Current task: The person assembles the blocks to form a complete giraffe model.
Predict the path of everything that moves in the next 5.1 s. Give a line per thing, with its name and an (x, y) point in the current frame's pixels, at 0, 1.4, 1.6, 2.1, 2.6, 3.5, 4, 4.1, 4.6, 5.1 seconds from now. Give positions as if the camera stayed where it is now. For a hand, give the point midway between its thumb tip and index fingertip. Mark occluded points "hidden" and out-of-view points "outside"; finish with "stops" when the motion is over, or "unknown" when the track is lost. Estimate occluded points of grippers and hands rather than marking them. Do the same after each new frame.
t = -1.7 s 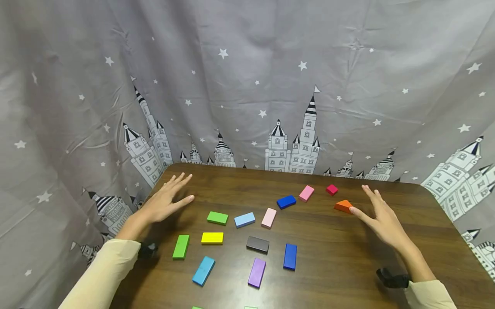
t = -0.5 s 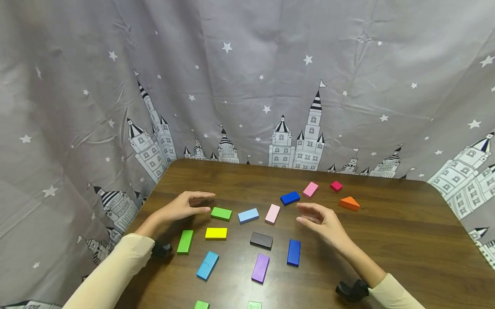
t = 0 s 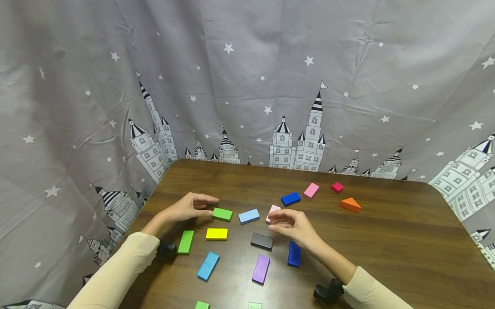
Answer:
green rectangular block: (222, 215) (222, 215) (222, 214) (222, 216) (221, 217) (222, 227) (222, 232) (223, 233) (223, 236) (223, 238)
yellow rectangular block: (217, 233) (217, 233) (217, 233) (217, 233) (217, 234) (218, 243) (219, 248) (219, 249) (219, 252) (220, 254)
left hand: (206, 206) (208, 212) (209, 212) (208, 213) (208, 215) (208, 224) (209, 230) (209, 230) (210, 234) (209, 237)
right hand: (260, 221) (221, 232) (219, 232) (216, 235) (216, 236) (217, 245) (218, 250) (218, 251) (219, 254) (220, 256)

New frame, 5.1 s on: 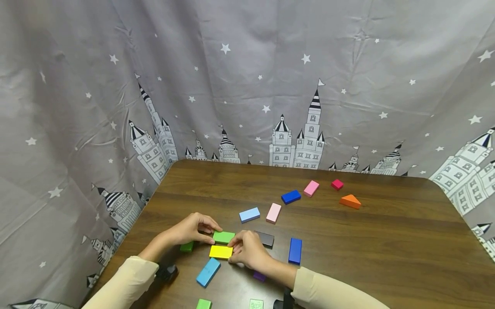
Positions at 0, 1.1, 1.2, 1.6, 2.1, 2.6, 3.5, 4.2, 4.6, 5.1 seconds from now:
green rectangular block: (224, 237) (224, 245) (223, 245) stops
left hand: (210, 236) (210, 243) (210, 243) (209, 245) (209, 245) (209, 245) stops
right hand: (220, 255) (221, 262) stops

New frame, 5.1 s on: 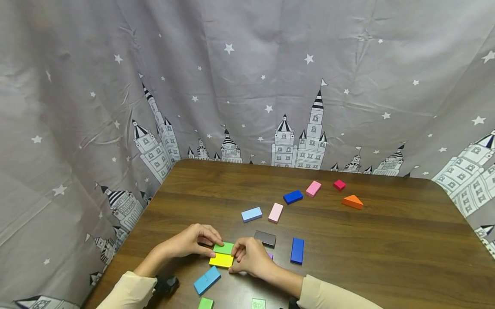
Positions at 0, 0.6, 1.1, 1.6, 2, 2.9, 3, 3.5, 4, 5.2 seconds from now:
black rectangular block: (265, 239) (265, 239) (265, 239) (263, 238) (264, 238) (256, 240) (254, 241) (248, 249) stops
right hand: (222, 263) (236, 242) (254, 232) (257, 237) (259, 240) (251, 241) (249, 242) (243, 250) (242, 253) (244, 248)

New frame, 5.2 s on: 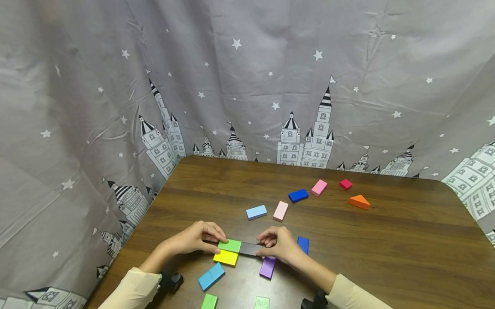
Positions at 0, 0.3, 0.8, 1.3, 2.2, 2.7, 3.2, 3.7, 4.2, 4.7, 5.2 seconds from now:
purple rectangular block: (268, 267) (268, 267) (268, 265) (269, 264) (267, 268) (266, 269) (264, 270) (262, 269) (259, 268) (256, 266) (254, 265)
right hand: (248, 246) (255, 247) (259, 258) (261, 259) (262, 263) (260, 264) (261, 265) (260, 268) (258, 270) (255, 270) (253, 269)

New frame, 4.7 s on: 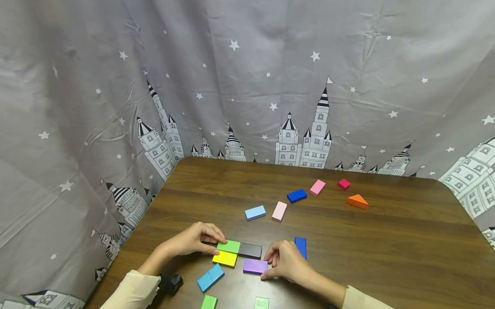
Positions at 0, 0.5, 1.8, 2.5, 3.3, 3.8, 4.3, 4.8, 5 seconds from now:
left hand: (214, 245) (214, 246) (214, 246) (214, 246) (214, 246) (214, 246) (213, 245) (206, 253) (201, 260)
right hand: (255, 270) (253, 269) (248, 267) (249, 259) stops

